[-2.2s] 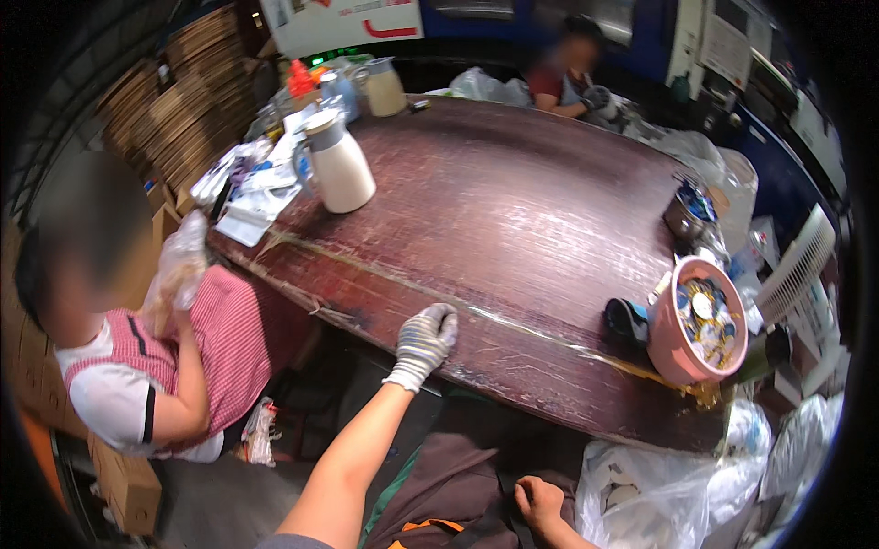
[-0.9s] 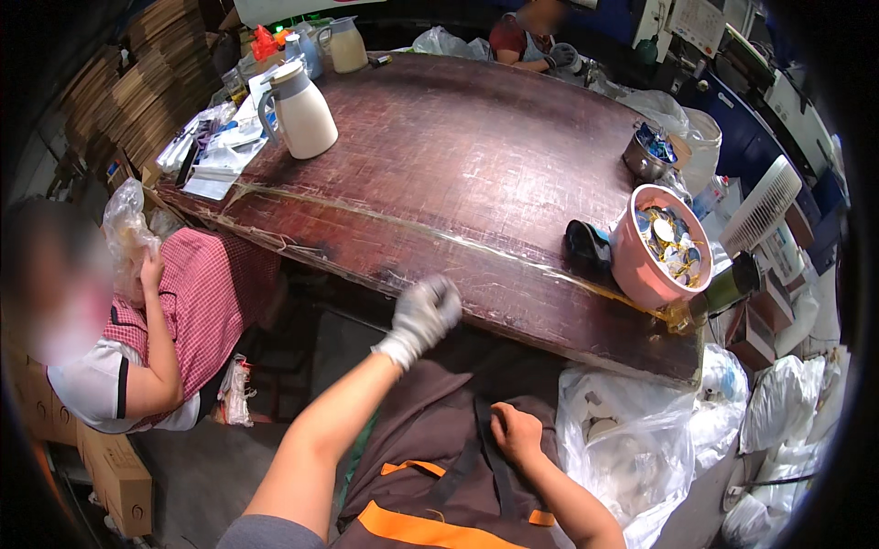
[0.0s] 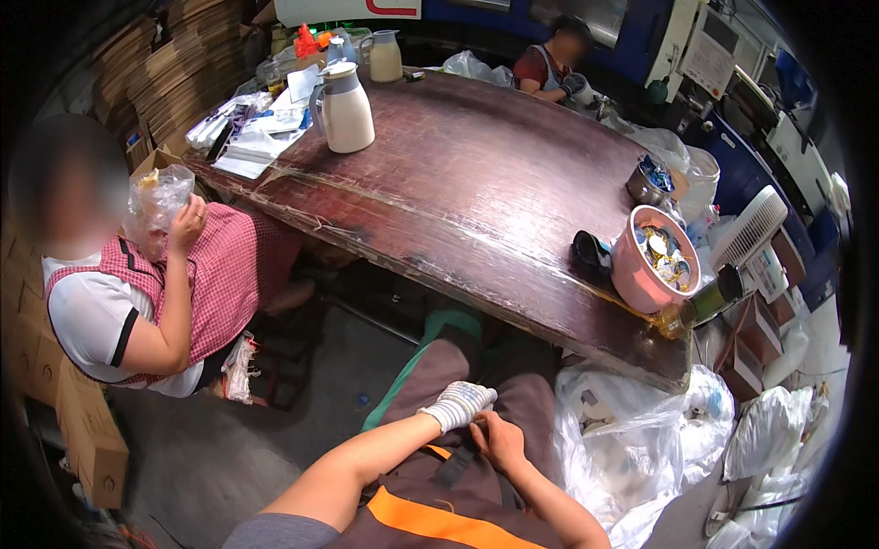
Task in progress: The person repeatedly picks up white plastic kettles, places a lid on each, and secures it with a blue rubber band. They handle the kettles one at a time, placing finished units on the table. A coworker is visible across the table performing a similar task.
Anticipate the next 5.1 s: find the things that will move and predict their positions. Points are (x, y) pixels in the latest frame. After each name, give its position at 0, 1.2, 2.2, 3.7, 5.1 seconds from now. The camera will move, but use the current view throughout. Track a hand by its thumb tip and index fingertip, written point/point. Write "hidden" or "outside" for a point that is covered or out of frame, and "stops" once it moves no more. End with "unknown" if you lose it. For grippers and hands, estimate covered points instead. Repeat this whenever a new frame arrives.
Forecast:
white kettle with grey handle: hidden (570, 85) (570, 85) (553, 362) (519, 367)
left hand: (485, 408)/(484, 402) (476, 408)/(480, 398) (521, 317)/(524, 310) (501, 364)/(508, 351) (521, 412)/(526, 393)
right hand: (470, 428)/(479, 417) (477, 421)/(479, 410) (538, 394)/(539, 387) (568, 453)/(578, 453) (542, 407)/(577, 363)

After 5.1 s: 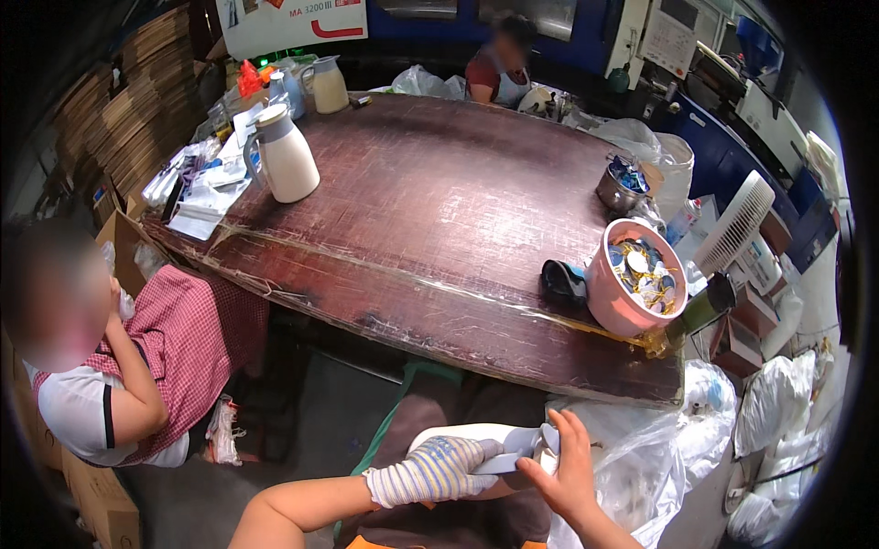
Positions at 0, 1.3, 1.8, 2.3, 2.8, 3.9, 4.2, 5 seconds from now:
white kettle with grey handle: (474, 457) (494, 451) (454, 468) (503, 431) (492, 401) (477, 412) (478, 414) (484, 414)
white round kettle lid: (549, 446) (554, 421) (520, 470) (542, 386) (507, 339) (493, 344) (496, 346) (505, 343)
round blue tag with yellow band: hidden hidden hidden hidden (631, 264) (546, 409) (503, 412) (473, 404)
left hand: (493, 478)/(498, 455) (482, 449)/(493, 421) (487, 417)/(494, 405) (510, 461)/(517, 443) (513, 417)/(517, 413) (466, 399)/(477, 399) (476, 410)/(483, 402) (467, 410)/(471, 399)
right hand: (516, 468)/(551, 417) (535, 425)/(539, 398) (494, 534)/(482, 484) (558, 376)/(563, 358) (632, 265)/(639, 247) (549, 402)/(544, 398) (501, 417)/(501, 413) (505, 404)/(490, 379)

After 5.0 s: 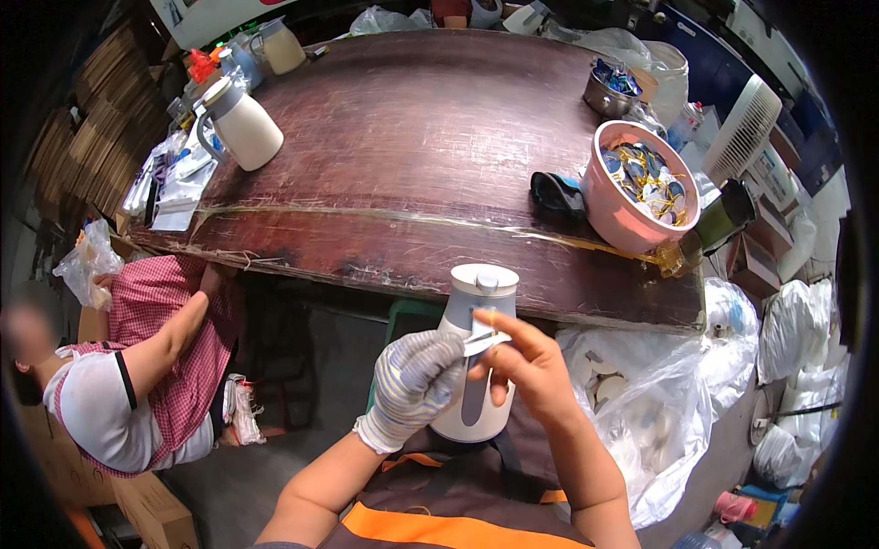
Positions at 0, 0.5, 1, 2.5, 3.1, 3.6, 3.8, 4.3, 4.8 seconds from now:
white kettle with grey handle: (477, 362) (473, 369) (448, 384) (241, 156) stops
white round kettle lid: (485, 277) (491, 290) (472, 309) (205, 115) stops
round blue tag with yellow band: (479, 343) (547, 296) (519, 363) (199, 157) stops
left hand: (456, 358)/(456, 346) (466, 353)/(457, 317) (442, 344)/(434, 315) (320, 232)/(303, 220) (384, 219)/(370, 200) (377, 214)/(373, 206) stops
right hand: (497, 349)/(479, 319) (526, 319)/(539, 319) (513, 378)/(512, 368) (484, 406)/(482, 386) (564, 271)/(564, 263) stops

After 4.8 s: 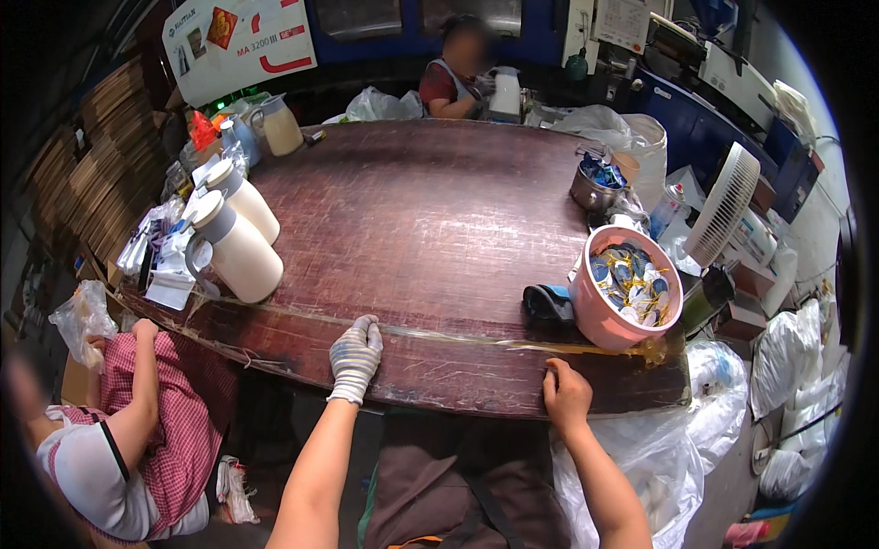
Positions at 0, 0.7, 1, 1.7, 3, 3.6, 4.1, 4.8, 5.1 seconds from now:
white kettle with grey handle: (505, 95) (505, 95) (509, 222) (494, 364) (478, 510) (491, 493) (479, 502) (462, 515) (461, 512)
left hand: (374, 325)/(372, 320) (377, 324)/(374, 320) (376, 325)/(374, 324) (378, 323)/(378, 318) (491, 478)/(492, 453) (493, 472)/(489, 450) (485, 477)/(483, 455) (501, 502)/(505, 478) (501, 506)/(506, 477)
right hand: (551, 373)/(551, 364) (549, 362)/(551, 344) (524, 231)/(531, 194) (551, 363)/(573, 343) (623, 478)/(614, 482) (585, 467)/(591, 464) (615, 476)/(622, 466) (534, 491)/(547, 426) (530, 496)/(530, 438)

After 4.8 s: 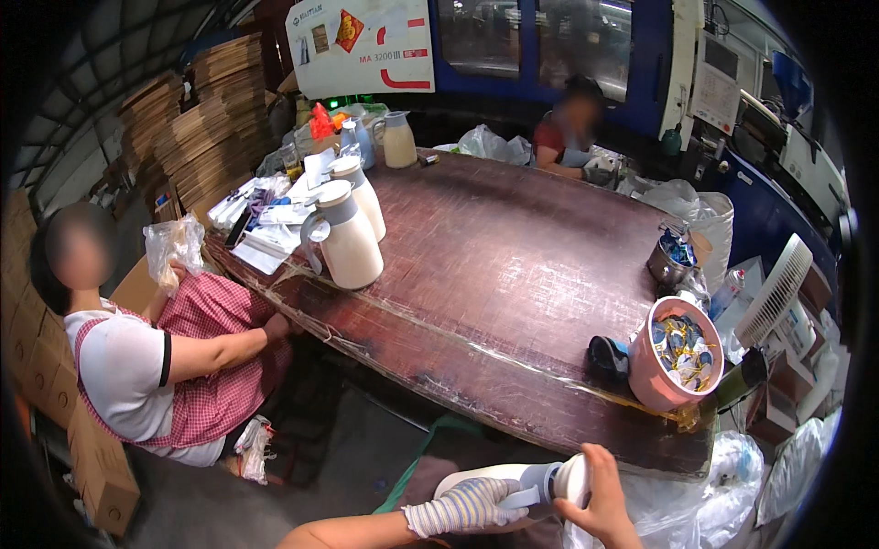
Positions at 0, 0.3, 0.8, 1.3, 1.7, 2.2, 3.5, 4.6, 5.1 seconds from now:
white kettle with grey handle: (503, 494) (502, 494) (500, 496) (497, 498) (468, 513) (505, 505) (513, 475) (524, 468) (513, 480)
white round kettle lid: (575, 482) (571, 486) (560, 482) (554, 488) (507, 525) (571, 481) (540, 418) (549, 430) (554, 426)
round blue tag with yellow band: hidden hidden hidden hidden hidden hidden (653, 330) (743, 209) (664, 359)
left hand: (521, 514)/(531, 496) (519, 518)/(531, 496) (530, 516)/(537, 491) (515, 516)/(532, 489) (520, 474)/(536, 454) (536, 510)/(545, 488) (525, 472)/(526, 472) (541, 476)/(539, 459) (533, 463)/(544, 466)
right hand: (554, 510)/(583, 453) (550, 512)/(566, 459) (543, 488)/(569, 449) (535, 496)/(550, 462) outside/(491, 521) (560, 476)/(567, 456) (651, 336)/(661, 321) (765, 211)/(760, 205) (662, 427)/(657, 422)

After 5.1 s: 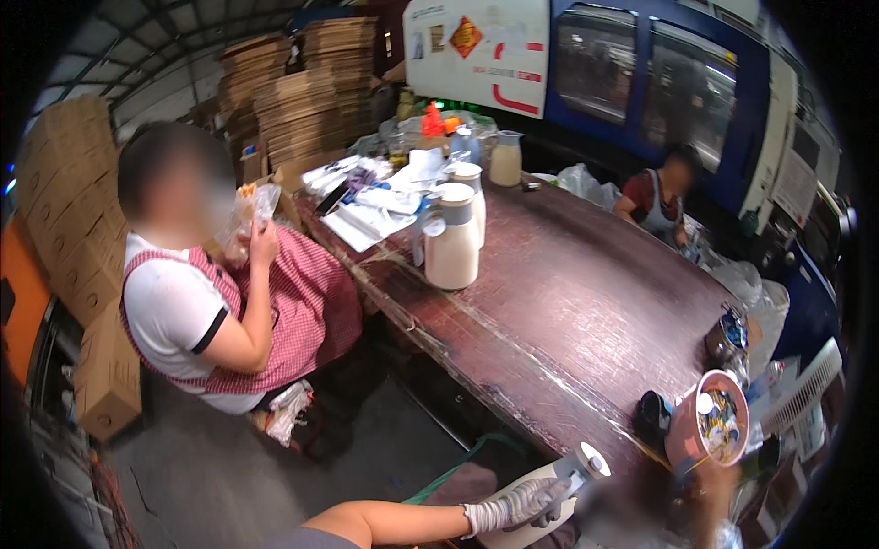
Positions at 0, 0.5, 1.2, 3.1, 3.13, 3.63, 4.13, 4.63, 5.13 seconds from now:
white kettle with grey handle: (538, 502) (539, 503) (579, 477) (525, 321) (513, 315) (536, 255) stops
white round kettle lid: (593, 460) (596, 457) (629, 437) (548, 269) (534, 262) (554, 211) stops
round blue tag with yellow band: (702, 419) (573, 501) (554, 492) (510, 290) (502, 283) hidden hidden hidden hidden
left hand: (567, 488)/(572, 495) (546, 479)/(551, 474) (544, 491)/(561, 481) (485, 292)/(477, 273) (481, 285)/(474, 267) (503, 354)/(501, 327) (480, 309)/(468, 288) (518, 354)/(517, 341) (531, 379)/(530, 369)
right hand: (682, 481)/(678, 477) (583, 493)/(575, 492) (551, 502)/(565, 470) (549, 525)/(556, 533) (547, 526)/(553, 533) (533, 532)/(538, 541) (543, 521)/(536, 523) (540, 514)/(531, 517) (539, 513)/(529, 516)

